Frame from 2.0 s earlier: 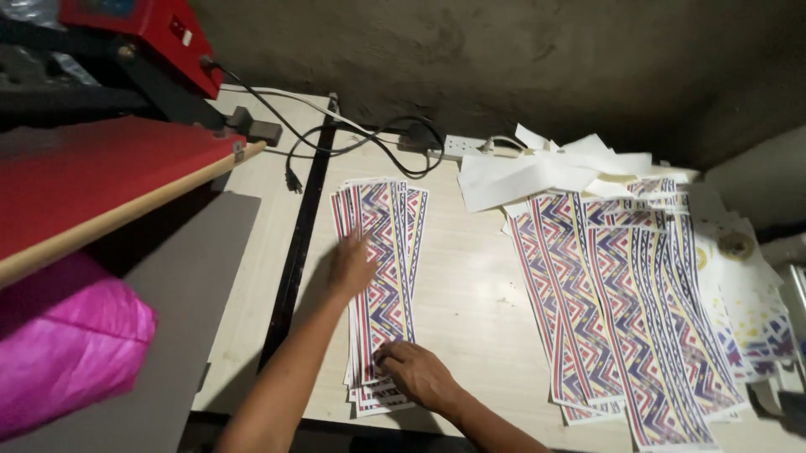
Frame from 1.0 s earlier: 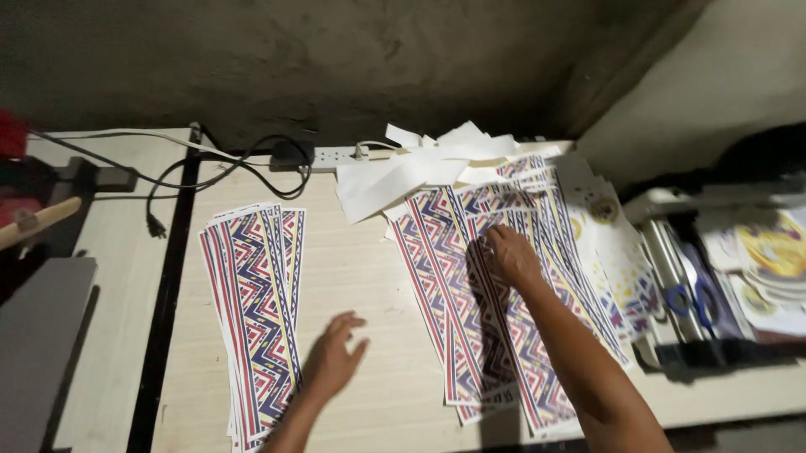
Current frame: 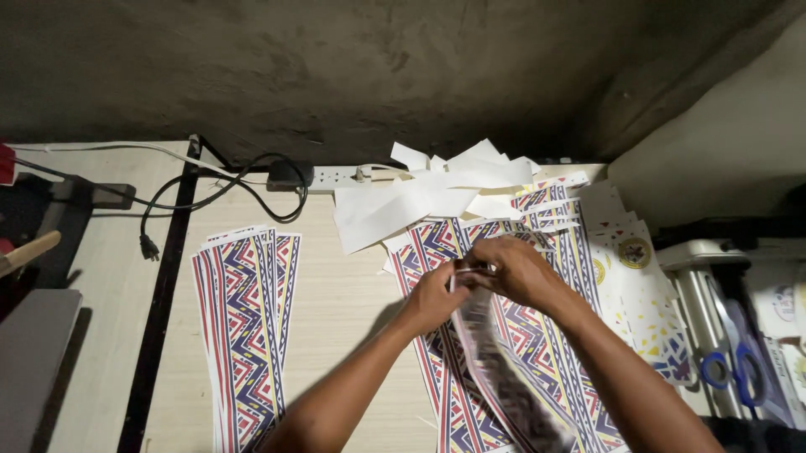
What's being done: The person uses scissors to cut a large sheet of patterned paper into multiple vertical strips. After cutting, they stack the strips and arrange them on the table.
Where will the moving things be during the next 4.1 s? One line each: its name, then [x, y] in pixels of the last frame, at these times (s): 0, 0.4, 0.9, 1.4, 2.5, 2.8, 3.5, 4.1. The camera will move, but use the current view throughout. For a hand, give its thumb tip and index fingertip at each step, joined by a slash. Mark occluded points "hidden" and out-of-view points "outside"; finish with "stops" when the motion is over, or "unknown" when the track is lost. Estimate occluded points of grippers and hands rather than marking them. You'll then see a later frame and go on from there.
patterned paper strip: [506, 365] [345, 273] [193, 372] [224, 352] [224, 352] [224, 352] [224, 352] hidden
patterned paper strip: [441, 249] [441, 249] [441, 249] [441, 249] [463, 340] [464, 340] [411, 359] [211, 350]
left hand: [469, 291]/[470, 279] [332, 206]/[331, 219] [198, 240]/[201, 234] [276, 325]/[261, 287] [401, 288]/[400, 274] [387, 292]/[387, 279] [372, 280]/[360, 299] [182, 228]/[183, 233]
right hand: [470, 276]/[470, 266] [391, 321]/[396, 309] [275, 414]/[271, 416] [358, 364]/[349, 364] [472, 247]/[479, 245] [473, 251]/[478, 250] [411, 344]/[418, 332] outside

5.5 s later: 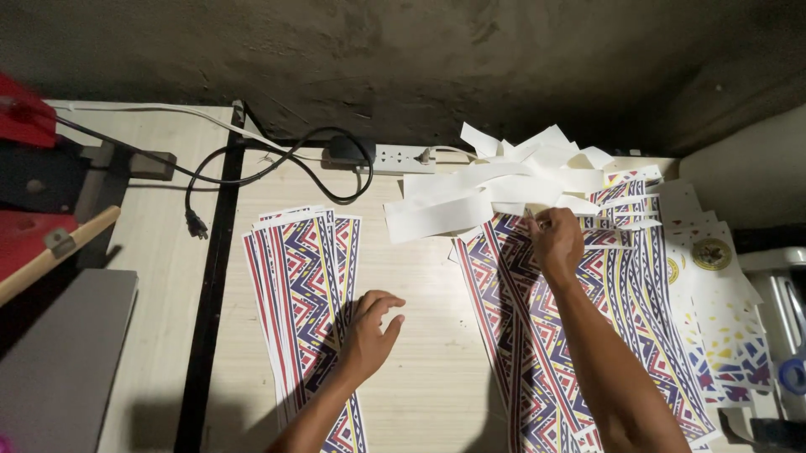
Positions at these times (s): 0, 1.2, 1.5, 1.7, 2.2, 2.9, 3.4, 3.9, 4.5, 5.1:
patterned paper strip: [544, 327] [300, 323] [301, 342] [302, 348] [301, 340] stops
patterned paper strip: hidden hidden hidden [604, 352] [604, 352] [611, 354] [569, 358] [465, 328] [445, 329] [416, 285]
left hand: [402, 318]/[402, 304] [258, 225]/[266, 232] [271, 250]/[259, 243] [298, 273]/[281, 249] [333, 287]/[324, 267] [400, 298]/[397, 279] [497, 308]/[485, 269] [427, 243]/[428, 258] [425, 247]/[416, 238] [381, 208]/[388, 222]
right hand: [530, 222]/[537, 221] [343, 404]/[344, 407] [332, 425]/[328, 426] [344, 411]/[353, 425] [577, 260]/[584, 241] [579, 248]/[571, 235] [521, 262]/[514, 255] [507, 243]/[498, 243] [492, 232]/[482, 242] [430, 289]/[431, 276]

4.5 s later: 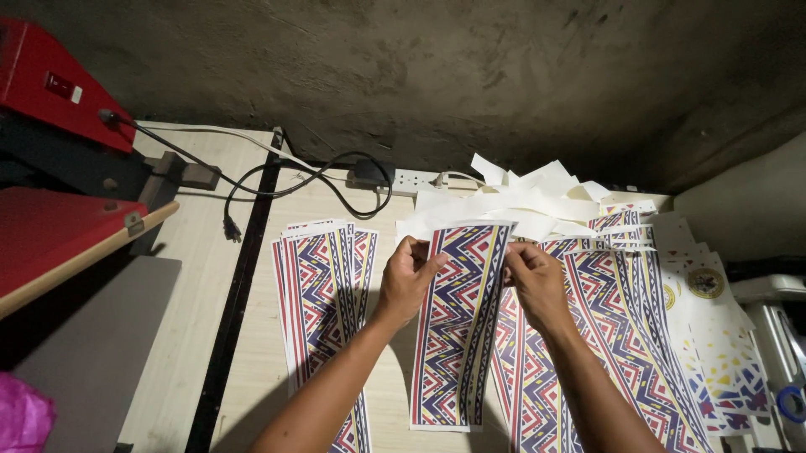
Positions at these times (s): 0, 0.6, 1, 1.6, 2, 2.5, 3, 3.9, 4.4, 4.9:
patterned paper strip: [458, 325] [435, 286] [347, 257] [321, 343] [336, 327] [336, 327] [336, 327] hidden hidden hidden
patterned paper strip: hidden hidden hidden [619, 350] [619, 350] [641, 350] [549, 328] [321, 331] [337, 325] [337, 325]
left hand: [445, 256]/[437, 250] [408, 221]/[413, 235] [319, 209]/[326, 204] [309, 276]/[289, 265] [369, 276]/[364, 265] [428, 291]/[428, 280] [528, 344]/[527, 283] [319, 260]/[298, 242] [349, 304]/[340, 276] [415, 314]/[412, 296]
right hand: [507, 249]/[497, 258] [448, 298]/[449, 288] [373, 323]/[378, 320] [350, 418]/[355, 409] [557, 269]/[568, 252] [634, 258]/[635, 257] [574, 272]/[563, 258] [356, 391]/[358, 389] [497, 294]/[500, 288] [508, 284]/[521, 266]

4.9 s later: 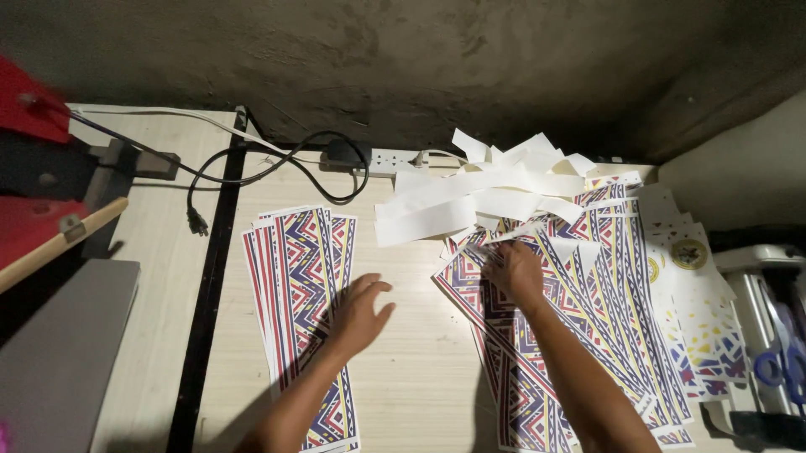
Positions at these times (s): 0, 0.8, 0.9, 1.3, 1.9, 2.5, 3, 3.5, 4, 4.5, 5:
patterned paper strip: [535, 333] [457, 326] [447, 322] [387, 272] [346, 269] [297, 341] [294, 350] [294, 350] [294, 350] hidden hidden
patterned paper strip: hidden hidden hidden [566, 330] [566, 330] [566, 330] [564, 333] [505, 332] [334, 285] [299, 335] [305, 340]
left hand: [391, 308]/[387, 289] [430, 253]/[438, 254] [418, 241]/[431, 242] [306, 182]/[322, 180] [271, 166]/[292, 158] [279, 270]/[278, 266] [361, 272]/[357, 254] [466, 256]/[459, 249] [277, 174]/[289, 189] [267, 207]/[268, 206] [322, 292]/[306, 257]
right hand: [484, 268]/[497, 250] [472, 233]/[458, 230] [461, 234]/[452, 220] [441, 307]/[438, 301] [415, 353]/[414, 349] [369, 374]/[367, 363] [520, 238]/[524, 226] [486, 229]/[483, 231] [395, 346]/[395, 346] [325, 404]/[327, 407] [398, 344]/[399, 338]

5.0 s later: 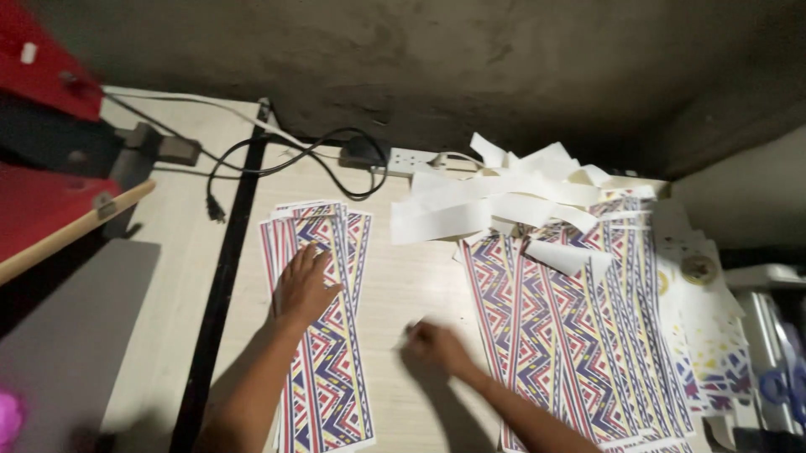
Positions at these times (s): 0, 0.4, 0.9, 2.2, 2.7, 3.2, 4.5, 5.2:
patterned paper strip: [586, 342] [586, 342] [548, 335] [364, 274] [318, 332] [327, 340] [327, 340] hidden
patterned paper strip: hidden hidden hidden hidden hidden [593, 352] [507, 309] [313, 333]
left hand: [340, 288]/[327, 253] [359, 286]/[350, 255] [434, 293]/[422, 251] [321, 186]/[333, 205] [280, 201]/[281, 211] [333, 285]/[323, 244] [478, 271]/[468, 258] [289, 213]/[286, 228]
right hand: [411, 344]/[412, 338] [591, 272]/[585, 243] [528, 259]/[527, 262] [411, 323]/[413, 324] [359, 412]/[356, 411] [433, 349]/[437, 337] [524, 259]/[522, 276] [356, 394]/[356, 396]

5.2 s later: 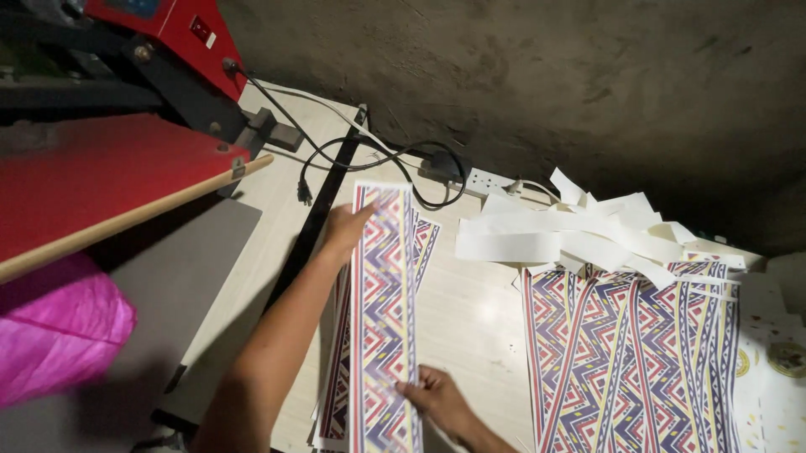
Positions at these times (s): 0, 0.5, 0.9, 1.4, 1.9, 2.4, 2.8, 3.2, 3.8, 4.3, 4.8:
patterned paper strip: [604, 371] [604, 371] [604, 371] [612, 378] [551, 360] [490, 331] [484, 333] [484, 333] [443, 287] [386, 323] [381, 327]
left hand: [376, 207]/[370, 221] [407, 274]/[398, 232] [408, 294]/[402, 235] [407, 297]/[401, 235] [539, 300]/[528, 300] [454, 243]/[463, 256] [464, 252]/[460, 249] [479, 261]/[474, 244] [409, 224]/[415, 249] [376, 233]/[349, 212] [403, 294]/[395, 244]
right hand: [401, 387]/[400, 390] [389, 383]/[387, 384] [499, 333]/[503, 332] [610, 300]/[612, 288] [545, 294]/[542, 286] [505, 305]/[501, 308] [498, 304]/[495, 308] [495, 301]/[491, 304] [455, 326]/[459, 314] [388, 405]/[383, 401] [492, 345]/[494, 337]

